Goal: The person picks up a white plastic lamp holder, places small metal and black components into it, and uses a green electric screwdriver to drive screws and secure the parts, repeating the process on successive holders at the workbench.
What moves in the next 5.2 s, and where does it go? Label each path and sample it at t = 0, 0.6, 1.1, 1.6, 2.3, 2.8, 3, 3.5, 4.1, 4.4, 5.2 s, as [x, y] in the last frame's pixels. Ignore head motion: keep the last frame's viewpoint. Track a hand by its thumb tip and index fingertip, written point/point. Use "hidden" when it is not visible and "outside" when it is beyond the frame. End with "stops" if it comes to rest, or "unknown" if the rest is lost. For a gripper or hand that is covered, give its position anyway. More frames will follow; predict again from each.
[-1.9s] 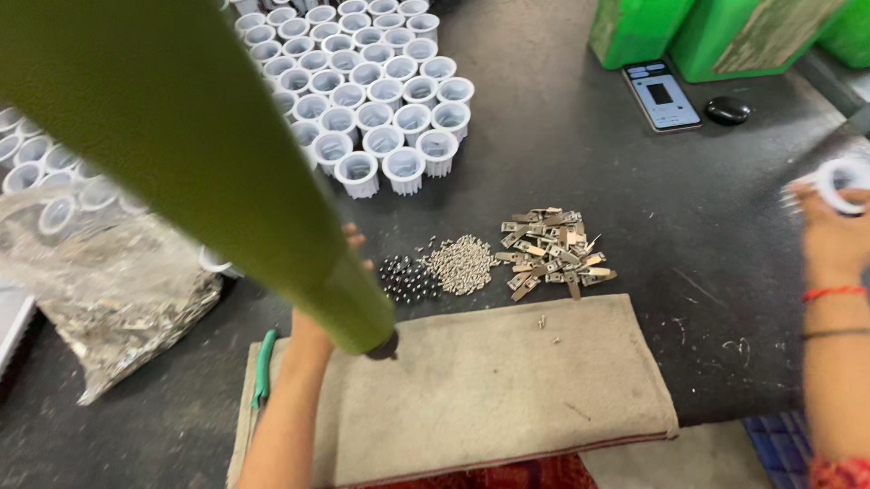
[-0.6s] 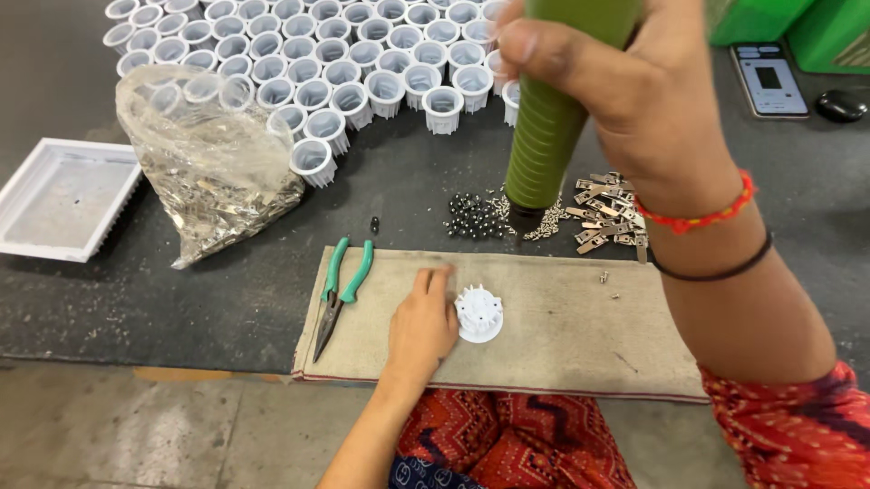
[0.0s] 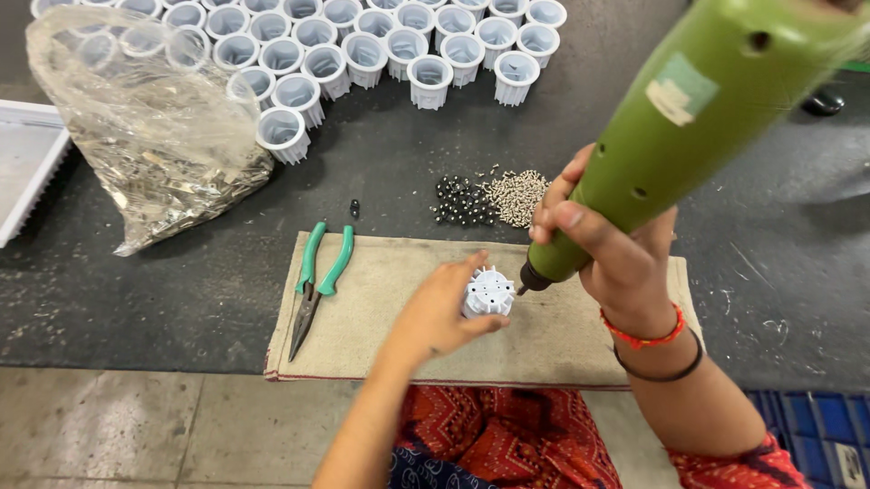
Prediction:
green electric screwdriver: [659, 129] [679, 169] [669, 168] [669, 177] [710, 161] [694, 179] [692, 181] [682, 179] [683, 183] [674, 187] [659, 174]
small black component: hidden hidden hidden [441, 208] [493, 281] [494, 287] stops
left hand: [495, 314]/[479, 251] [448, 225]/[445, 204] [445, 226]/[443, 214] [440, 214]/[440, 204] [492, 293]/[497, 273] [493, 297]/[490, 289] stops
right hand: [569, 211]/[576, 171] [567, 227]/[580, 198] [556, 231]/[594, 182] [540, 227]/[568, 200] [584, 218]/[610, 190] [573, 229]/[601, 200] [571, 228]/[600, 201] [559, 224]/[586, 199] [561, 228]/[592, 202] [558, 231]/[588, 205] [538, 234]/[565, 200]

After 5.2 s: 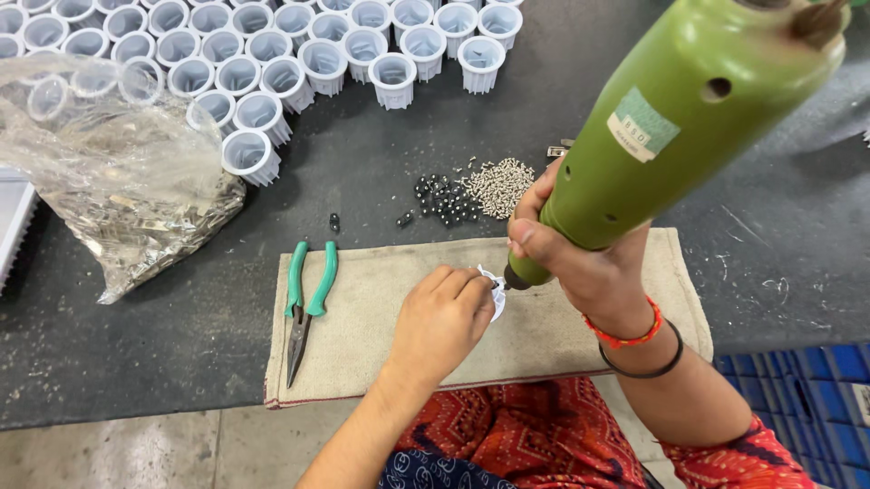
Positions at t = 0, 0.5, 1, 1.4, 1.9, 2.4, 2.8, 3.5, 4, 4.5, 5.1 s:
green electric screwdriver: [639, 147] [630, 146] [627, 141] [621, 147] [636, 151] [634, 154] [623, 149] [618, 154] [615, 125] [647, 131] [629, 150]
left hand: [488, 297]/[485, 284] [477, 297]/[475, 284] [479, 299]/[478, 286] [476, 299]/[475, 286] [479, 294]/[480, 282] [478, 302]/[481, 290] [483, 297]/[482, 283] [486, 299]/[479, 291] [487, 295]/[481, 282] [511, 312]/[487, 272] [513, 312]/[476, 262]
right hand: [522, 226]/[544, 188] [510, 231]/[540, 212] [511, 231]/[535, 207] [507, 232]/[535, 209] [526, 224]/[552, 186] [523, 227]/[547, 190] [511, 223]/[536, 187] [506, 224]/[533, 189] [512, 213]/[535, 172] [528, 213]/[553, 177] [519, 220]/[544, 184]

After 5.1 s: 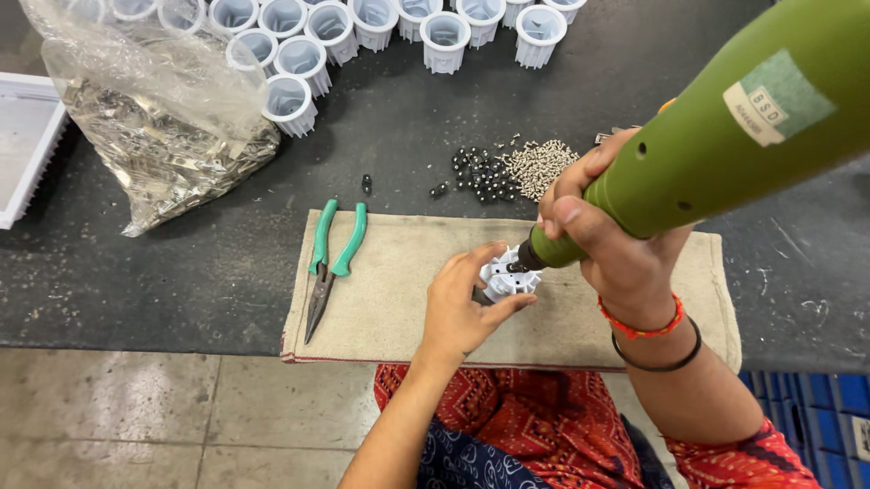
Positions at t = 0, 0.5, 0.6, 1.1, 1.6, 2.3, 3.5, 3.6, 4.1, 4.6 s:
green electric screwdriver: [707, 143] [655, 135] [641, 126] [743, 142] [713, 150] [709, 166] outside stops
white plastic lamp holder: [510, 276] [511, 277] [510, 276] [510, 274] [510, 275] [511, 278] [491, 262] [481, 257] [466, 245] [470, 249]
left hand: [532, 301]/[501, 245] [535, 303]/[501, 241] [535, 302]/[501, 242] [534, 297]/[502, 240] [533, 299]/[502, 242] [535, 305]/[503, 249] [509, 278]/[463, 223] [506, 273]/[465, 225] [490, 243]/[444, 213] [471, 250]/[457, 239]
right hand: [564, 206]/[598, 171] [537, 206]/[563, 175] [532, 201]/[555, 170] [602, 191]/[632, 162] [582, 201]/[616, 169] [584, 211]/[621, 165] [596, 242]/[594, 210] [592, 243]/[590, 225] [544, 251]/[547, 239] [553, 272]/[558, 262]

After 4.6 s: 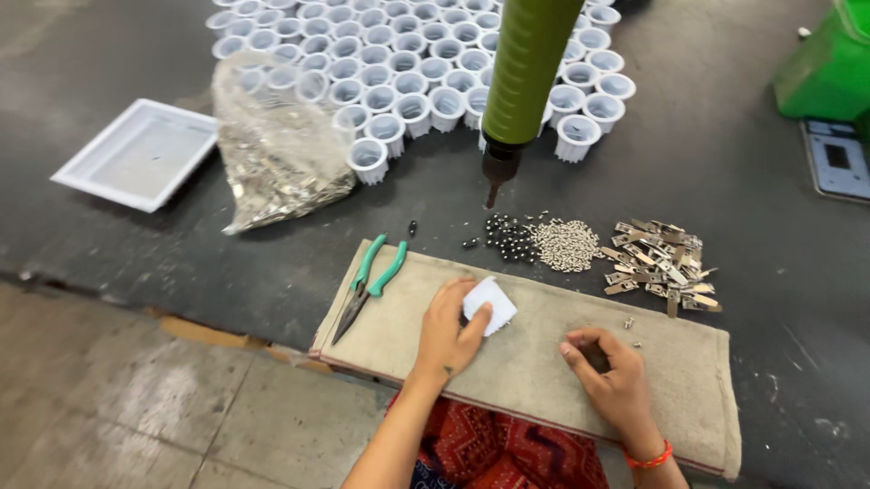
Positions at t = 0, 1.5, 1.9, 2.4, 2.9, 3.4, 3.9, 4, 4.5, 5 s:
green electric screwdriver: [530, 48] [737, 278] [715, 288] [664, 221] [531, 83] stops
white plastic lamp holder: [488, 306] [512, 341] [513, 342] [508, 336] [496, 333] stops
flat metal contact clip: hidden hidden hidden hidden hidden [621, 234] [629, 238] [634, 234] [562, 333] [563, 318]
left hand: [491, 309]/[480, 297] [534, 364]/[507, 307] [534, 367]/[508, 310] [530, 357]/[502, 303] [519, 352]/[489, 297] stops
right hand: [569, 351]/[575, 341] [584, 292]/[599, 265] [568, 299]/[588, 276] [547, 276]/[566, 233] [581, 312]/[577, 291] [616, 228]/[614, 216] [631, 238]/[617, 227] [634, 233]/[624, 223] [578, 339]/[582, 335] [571, 342]/[573, 327]

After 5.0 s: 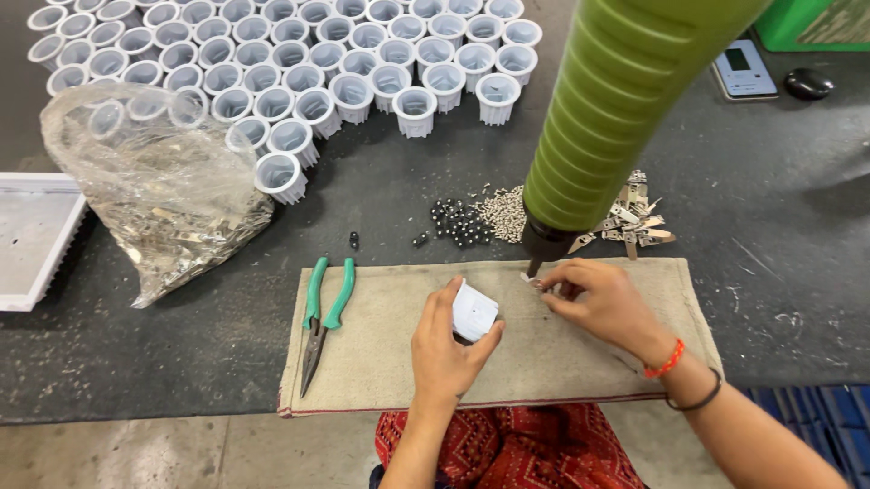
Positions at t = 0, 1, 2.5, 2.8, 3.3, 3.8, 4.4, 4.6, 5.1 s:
white plastic lamp holder: [473, 312] [476, 317] [490, 310] [492, 308] [489, 310] [500, 296] [492, 309] stops
flat metal contact clip: [531, 280] [478, 301] [492, 309] [495, 308] [491, 297] [503, 285] [495, 296] stops
left hand: [499, 324]/[459, 277] [501, 328]/[469, 277] [507, 317]/[485, 279] [511, 317]/[486, 278] [514, 326]/[489, 279] [522, 308]/[494, 265] [511, 319]/[488, 273] stops
right hand: [545, 300]/[543, 285] [486, 315]/[490, 302] [556, 244]/[553, 230] [539, 269]/[531, 255] [511, 321]/[506, 312] [521, 297]/[523, 284] [509, 301]/[517, 295] [502, 307]/[511, 298] [504, 302]/[507, 295]

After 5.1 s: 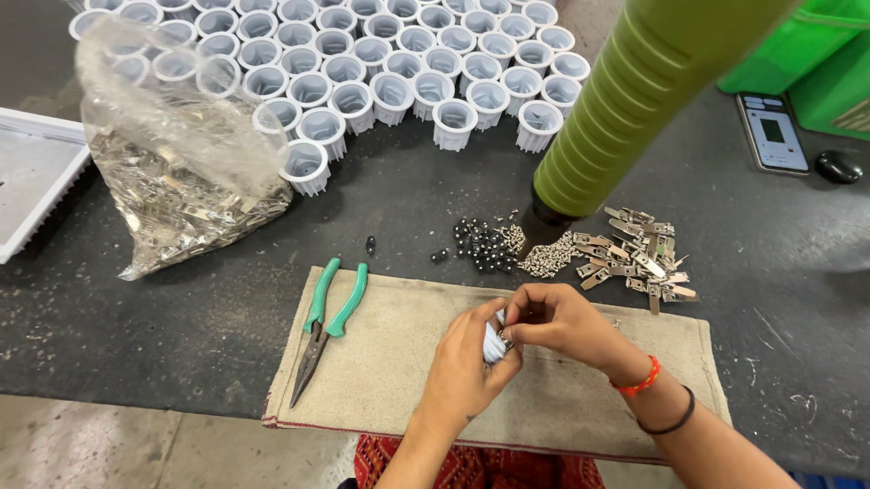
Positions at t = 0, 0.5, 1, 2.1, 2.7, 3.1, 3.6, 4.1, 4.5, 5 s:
green electric screwdriver: [659, 68] [659, 68] [725, 251] [716, 270] [719, 268] [750, 322] [735, 279] [712, 140] [700, 139] [729, 211]
white plastic lamp holder: [495, 338] [504, 334] [507, 331] [512, 330] [515, 331] [522, 332] [519, 330] [495, 324] [492, 341] [494, 333]
flat metal contact clip: [505, 331] [507, 333] [511, 332] [516, 329] [519, 331] [527, 339] [525, 335] hidden hidden hidden
left hand: [515, 351]/[499, 301] [521, 344]/[501, 298] [526, 342]/[504, 296] [534, 342]/[509, 291] [537, 342]/[512, 291] [545, 351]/[521, 302] [544, 350]/[519, 299] [520, 340]/[479, 305] [507, 356]/[483, 299] [517, 348]/[479, 294]
right hand: [509, 335]/[513, 328] [732, 157]/[717, 111] [625, 249]/[657, 232] [613, 274]/[644, 255] [611, 274]/[646, 254] [629, 310]/[663, 280] [602, 288]/[630, 253] [600, 257]/[611, 220] [609, 252]/[626, 226] [595, 272]/[619, 246]

